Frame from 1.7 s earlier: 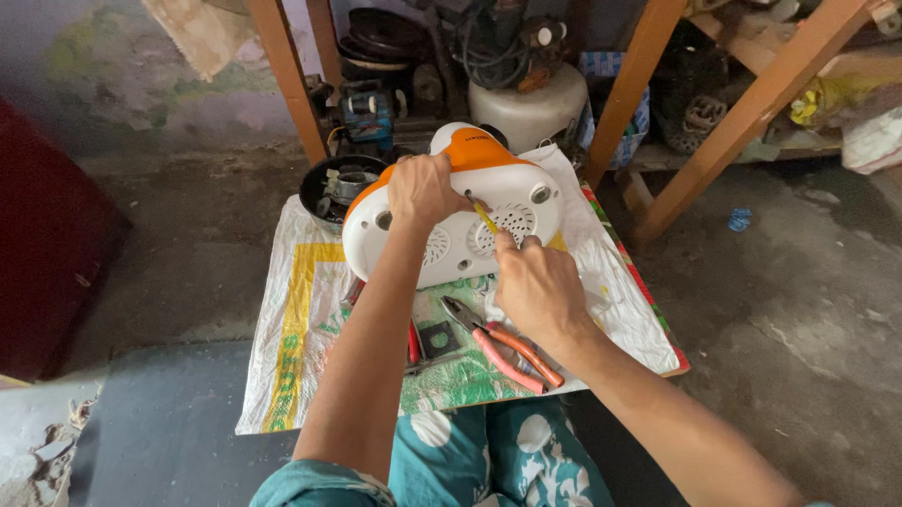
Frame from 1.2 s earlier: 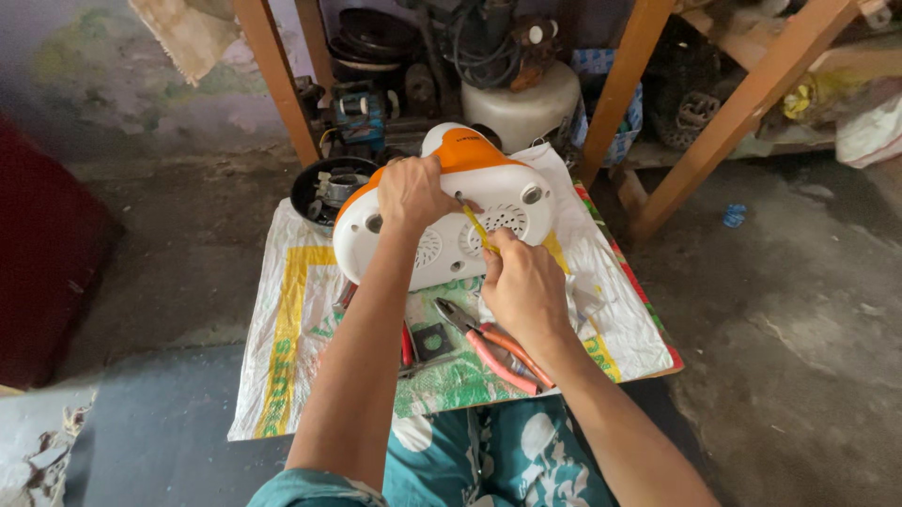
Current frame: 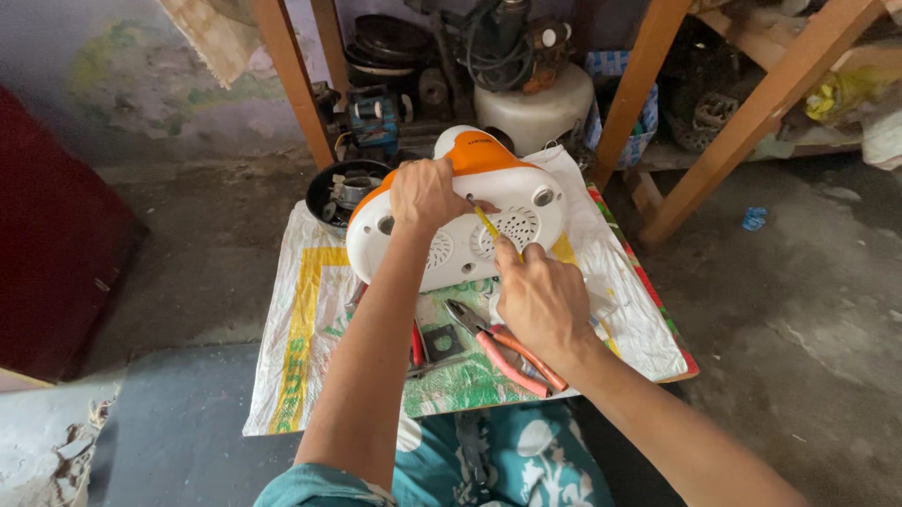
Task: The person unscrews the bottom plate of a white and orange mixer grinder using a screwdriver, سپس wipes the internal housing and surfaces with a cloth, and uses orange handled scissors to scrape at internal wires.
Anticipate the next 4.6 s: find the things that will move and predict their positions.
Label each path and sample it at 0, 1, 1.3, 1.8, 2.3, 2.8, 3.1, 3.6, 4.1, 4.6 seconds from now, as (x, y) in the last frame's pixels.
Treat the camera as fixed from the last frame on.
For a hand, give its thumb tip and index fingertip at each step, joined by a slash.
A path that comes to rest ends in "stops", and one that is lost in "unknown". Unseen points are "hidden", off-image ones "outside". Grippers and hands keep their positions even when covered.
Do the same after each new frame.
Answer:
left hand: (493, 213)/(441, 184) (494, 213)/(444, 191) (496, 216)/(443, 190) (462, 241)/(449, 174) (453, 238)/(442, 180) (451, 223)/(437, 168) (443, 222)/(430, 173) (432, 220)/(417, 174) (436, 220)/(421, 173) (443, 219)/(431, 180)
right hand: (506, 271)/(504, 240) (504, 250)/(509, 251) (501, 251)/(507, 249) (529, 279)/(531, 259) (531, 342)/(536, 329) (523, 333)/(525, 319) (507, 337)/(515, 320) (493, 348)/(518, 326) (508, 343)/(515, 326) (491, 343)/(518, 333)

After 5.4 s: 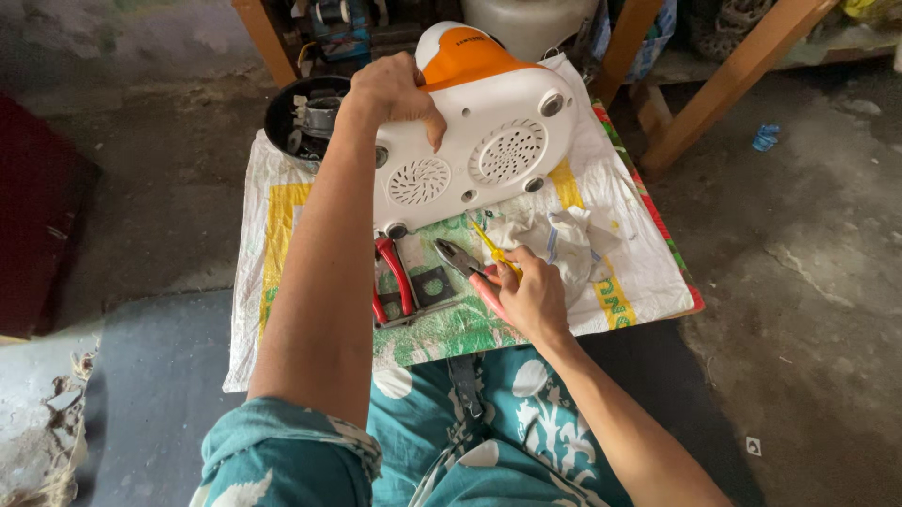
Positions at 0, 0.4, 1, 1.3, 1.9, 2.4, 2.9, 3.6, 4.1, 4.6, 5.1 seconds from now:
right hand: (499, 263)/(499, 261) (500, 259)/(511, 259) (492, 259)/(502, 259) (498, 256)/(501, 251) (517, 267)/(519, 252) (557, 219)/(562, 201) (552, 215)/(557, 196) (565, 204)/(557, 210) (544, 198)/(529, 173) (552, 207)/(560, 182) (550, 226)/(553, 199)

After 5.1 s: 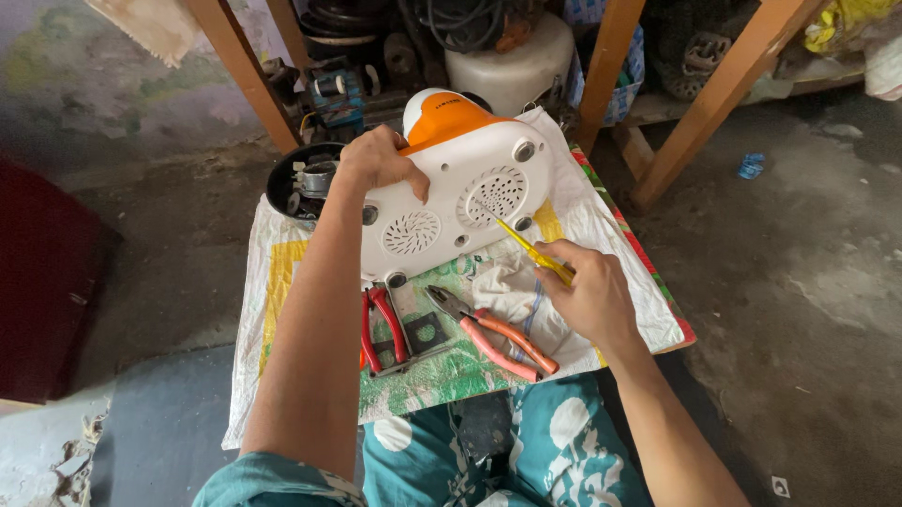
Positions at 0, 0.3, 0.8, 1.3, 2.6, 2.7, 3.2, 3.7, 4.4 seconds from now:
right hand: (537, 272)/(539, 246) (535, 271)/(538, 246) (533, 270)/(536, 246) (525, 260)/(513, 234) (504, 242)/(508, 232) (521, 233)/(521, 229) (550, 271)/(550, 268) (536, 279)/(536, 271) (506, 244)/(512, 234)

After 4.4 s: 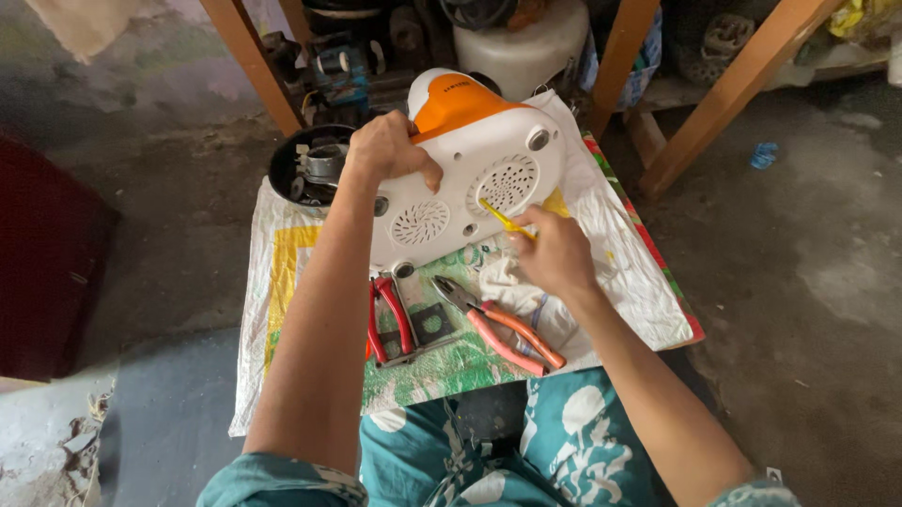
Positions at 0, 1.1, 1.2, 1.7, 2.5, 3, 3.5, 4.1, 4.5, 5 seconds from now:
right hand: (512, 234)/(519, 223) (535, 236)/(532, 239) (548, 254)/(541, 252) (564, 264)/(566, 254) (543, 264)/(550, 252) (518, 229)/(525, 219) (518, 236)/(525, 224) (526, 236)/(528, 238) (557, 266)/(559, 263) (550, 267)/(552, 262)

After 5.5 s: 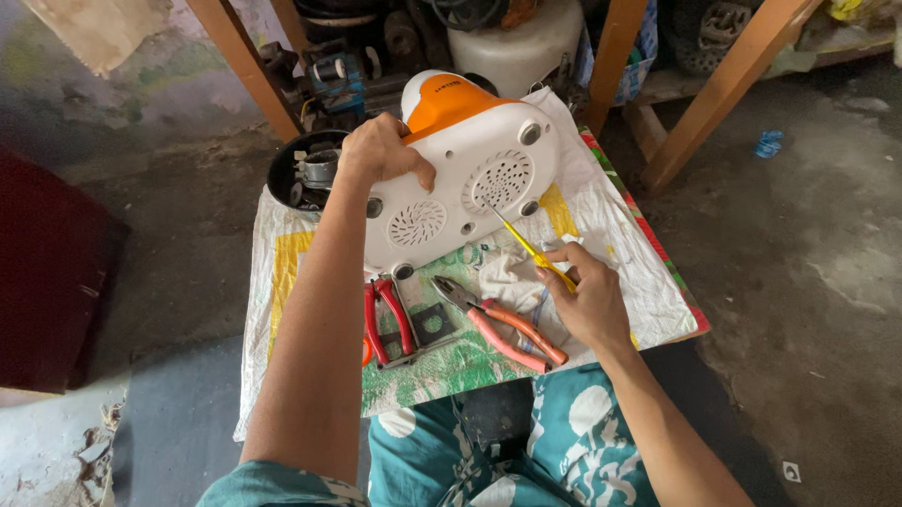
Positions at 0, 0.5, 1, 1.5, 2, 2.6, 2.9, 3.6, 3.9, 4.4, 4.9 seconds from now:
left hand: (425, 185)/(402, 146) (425, 186)/(403, 150) (427, 186)/(404, 148) (428, 185)/(405, 150) (457, 196)/(415, 149) (449, 195)/(410, 142) stops
right hand: (541, 270)/(550, 257) (539, 269)/(548, 260) (527, 253)/(520, 233) (536, 230)/(538, 228) (529, 241)/(529, 230) (541, 274)/(544, 264) (541, 272)/(546, 261) (528, 267)/(538, 254) (516, 256)/(517, 248) (511, 240)/(515, 238) (542, 274)/(549, 256)

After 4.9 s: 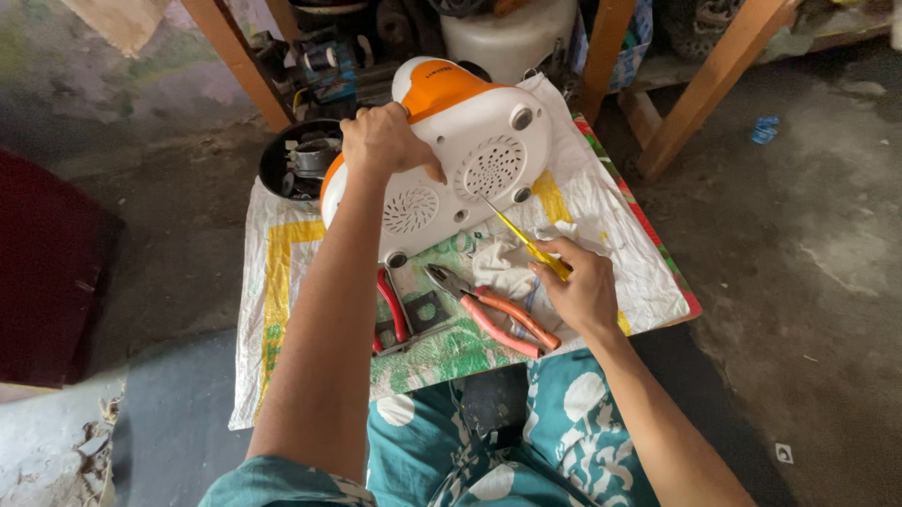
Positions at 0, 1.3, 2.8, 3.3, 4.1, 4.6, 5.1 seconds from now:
right hand: (533, 264)/(540, 245) (510, 231)/(519, 222) (584, 251)/(586, 242) (567, 246)/(569, 227) (549, 241)/(555, 219) (552, 238)/(548, 219) (556, 236)/(553, 219)

